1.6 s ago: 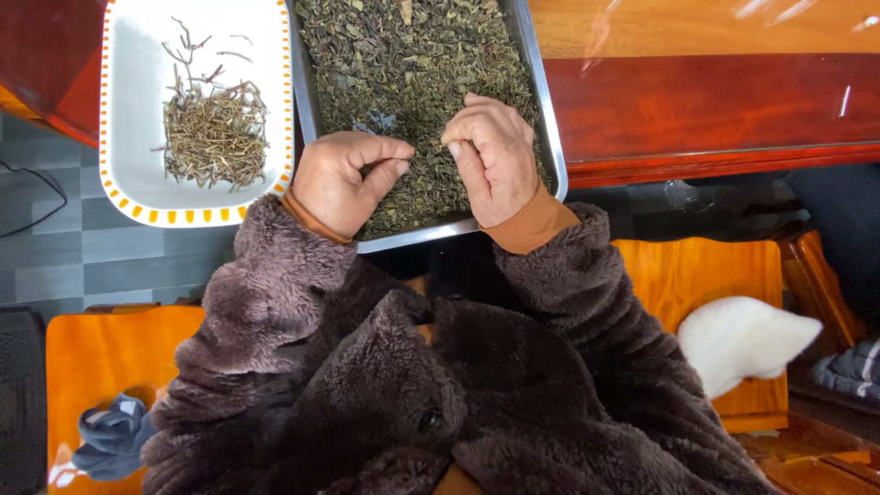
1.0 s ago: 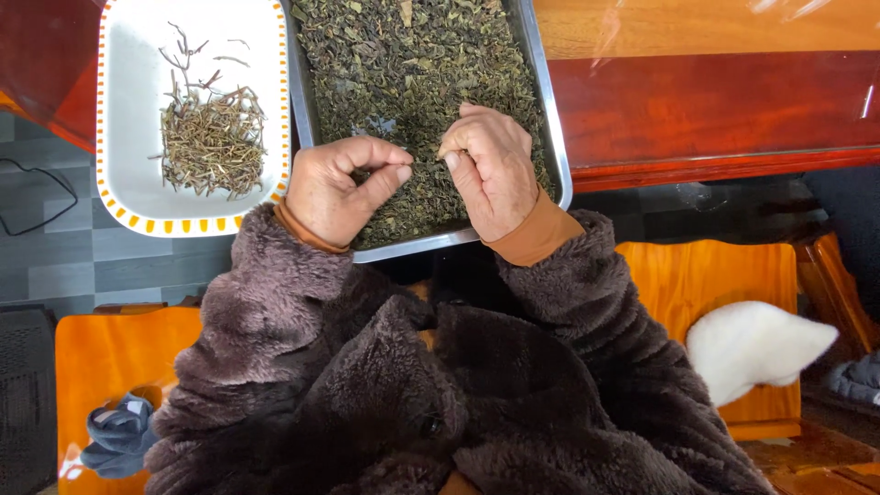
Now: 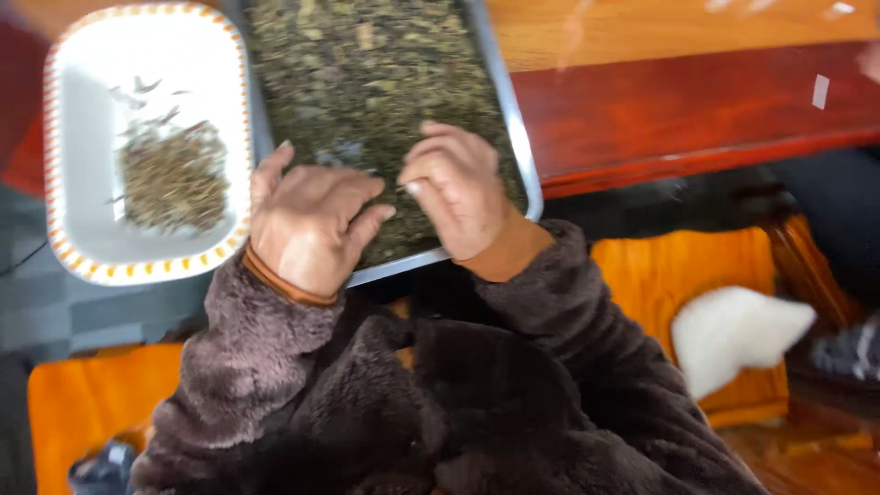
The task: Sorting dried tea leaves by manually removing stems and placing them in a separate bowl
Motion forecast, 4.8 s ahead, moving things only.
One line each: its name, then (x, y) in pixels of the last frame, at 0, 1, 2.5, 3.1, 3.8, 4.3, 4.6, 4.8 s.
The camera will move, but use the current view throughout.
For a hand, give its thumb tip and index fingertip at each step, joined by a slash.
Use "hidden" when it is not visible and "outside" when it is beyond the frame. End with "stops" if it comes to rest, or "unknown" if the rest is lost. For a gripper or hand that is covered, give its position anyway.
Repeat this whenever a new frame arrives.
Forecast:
left hand: (388, 206)/(378, 186) (208, 183)/(192, 169) unknown
right hand: (412, 179)/(402, 180) (430, 183)/(428, 185) (397, 190)/(408, 190) (443, 148)/(432, 144) (439, 158)/(431, 151) stops

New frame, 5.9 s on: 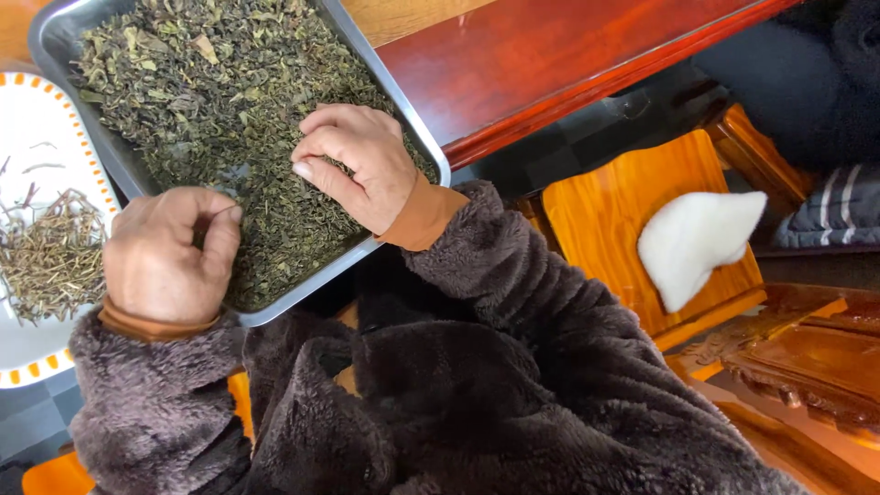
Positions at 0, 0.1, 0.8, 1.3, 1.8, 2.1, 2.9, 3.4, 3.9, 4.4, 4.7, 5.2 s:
thin dried tea stem: hidden hidden hidden hidden hidden hidden hidden (232, 196) (17, 250) (26, 264) hidden hidden
left hand: (230, 209)/(228, 212) (222, 208)/(221, 210) (39, 262)/(12, 243) (256, 311)/(250, 310) (246, 312)/(237, 317) (247, 313)/(241, 318) (274, 205)/(257, 202) (226, 196)/(234, 199) (10, 252)/(9, 251) (41, 273)/(5, 250) (52, 268)/(40, 260) (290, 264)/(262, 241)
right hand: (301, 166)/(298, 165) (303, 166)/(298, 166) (297, 171)/(292, 168) (292, 185)/(305, 188) (333, 214)/(317, 218) (326, 205)/(321, 215) (304, 189)/(304, 188) (300, 193)/(302, 187) (289, 213)/(280, 211) (265, 237)/(271, 227) (280, 179)/(269, 182) (295, 203)/(297, 200)

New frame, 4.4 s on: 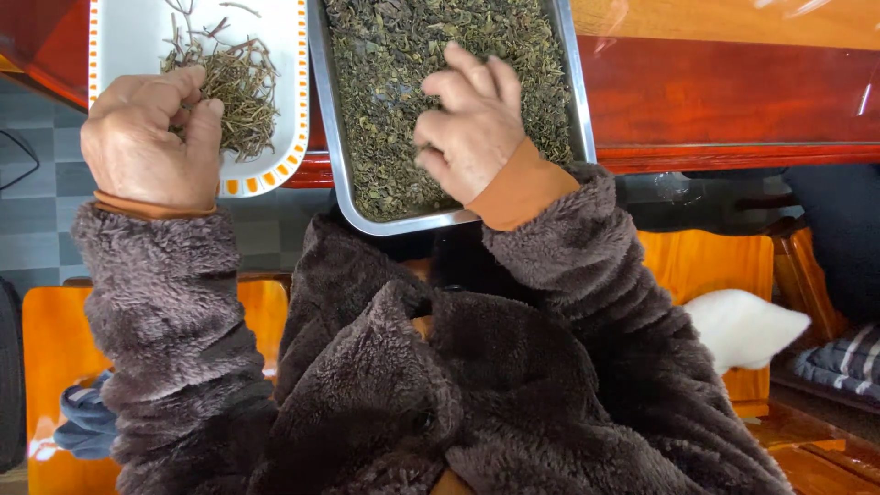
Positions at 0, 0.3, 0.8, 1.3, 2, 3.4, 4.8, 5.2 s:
left hand: (213, 105)/(198, 70) (247, 103)/(245, 91) (422, 194)/(412, 162) (421, 113)/(430, 106) (426, 160)/(438, 151) (403, 103)/(399, 112) (253, 78)/(259, 85) (198, 80)/(207, 91)
right hand: (413, 160)/(426, 153) (457, 113)/(452, 111) (462, 140)/(466, 139) (463, 142)/(468, 141) (460, 144)/(464, 140) (461, 146)/(466, 144) (382, 204)/(390, 182) (419, 122)/(434, 127)

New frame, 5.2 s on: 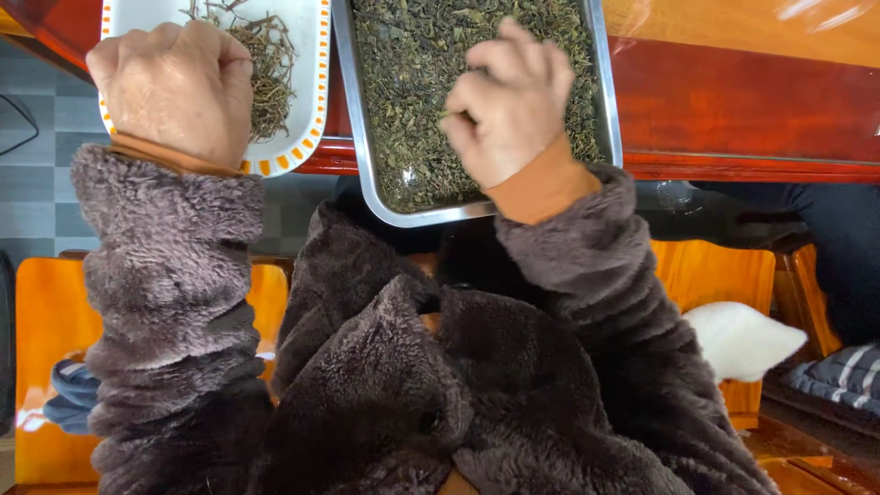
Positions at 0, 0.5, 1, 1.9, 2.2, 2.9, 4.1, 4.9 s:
thin dried tea stem: hidden hidden hidden (401, 114) (346, 79) (281, 71) hidden hidden
left hand: (218, 57)/(227, 68) (340, 113)/(350, 138) (405, 164)/(406, 155) (396, 101)/(389, 124) (341, 76)/(347, 83) (271, 66)/(276, 57) (415, 139)/(416, 132) (424, 142)/(430, 144)
right hand: (443, 115)/(459, 120) (535, 108)/(542, 102) (535, 127)/(541, 113) (534, 128)/(539, 116) (436, 160)/(449, 161) (417, 143)/(425, 153) (457, 127)/(458, 127) (516, 112)/(508, 119)

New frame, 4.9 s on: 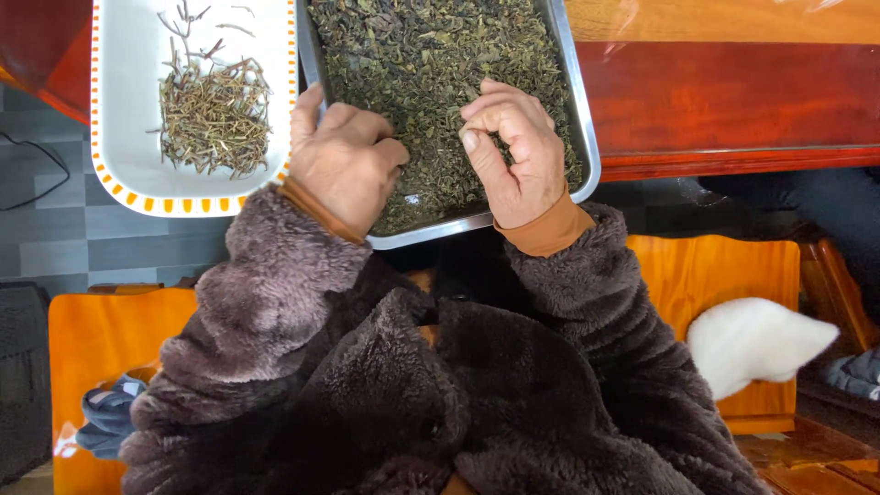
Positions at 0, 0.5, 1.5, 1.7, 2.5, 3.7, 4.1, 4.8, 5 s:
left hand: (396, 164)/(402, 166) (449, 234)/(449, 218) (436, 238)/(427, 220) (438, 238)/(427, 222) (438, 240)/(428, 227) (389, 160)/(372, 126) (385, 170)/(371, 124) (440, 164)/(443, 141) (440, 140)/(460, 123)
right hand: (469, 132)/(467, 139) (449, 142)/(460, 142) (450, 156)/(447, 159) (451, 158)/(447, 160) (474, 163)/(468, 152) (514, 159)/(517, 139) stops

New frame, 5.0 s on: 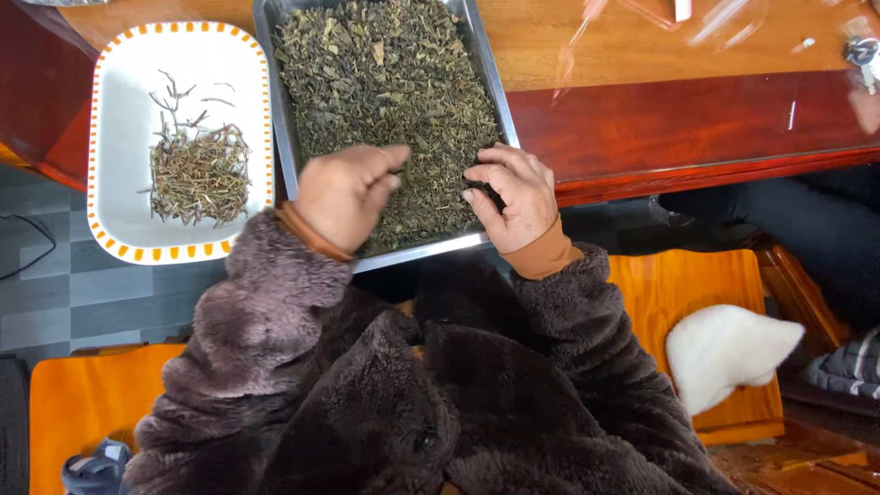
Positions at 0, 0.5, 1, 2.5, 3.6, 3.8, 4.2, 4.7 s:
left hand: (400, 178)/(416, 162) (368, 190)/(357, 193) (453, 478)/(435, 450) (340, 144)/(334, 162) (333, 231)/(346, 229) (327, 275)/(344, 269) (271, 284)/(273, 285) (285, 362)/(253, 374)
right hand: (467, 190)/(467, 177) (446, 211)/(449, 209) (445, 211)/(446, 201) (430, 165)/(437, 168) (473, 137)/(474, 104) (486, 109)/(493, 73) (504, 125)/(511, 96) (496, 133)/(504, 130)

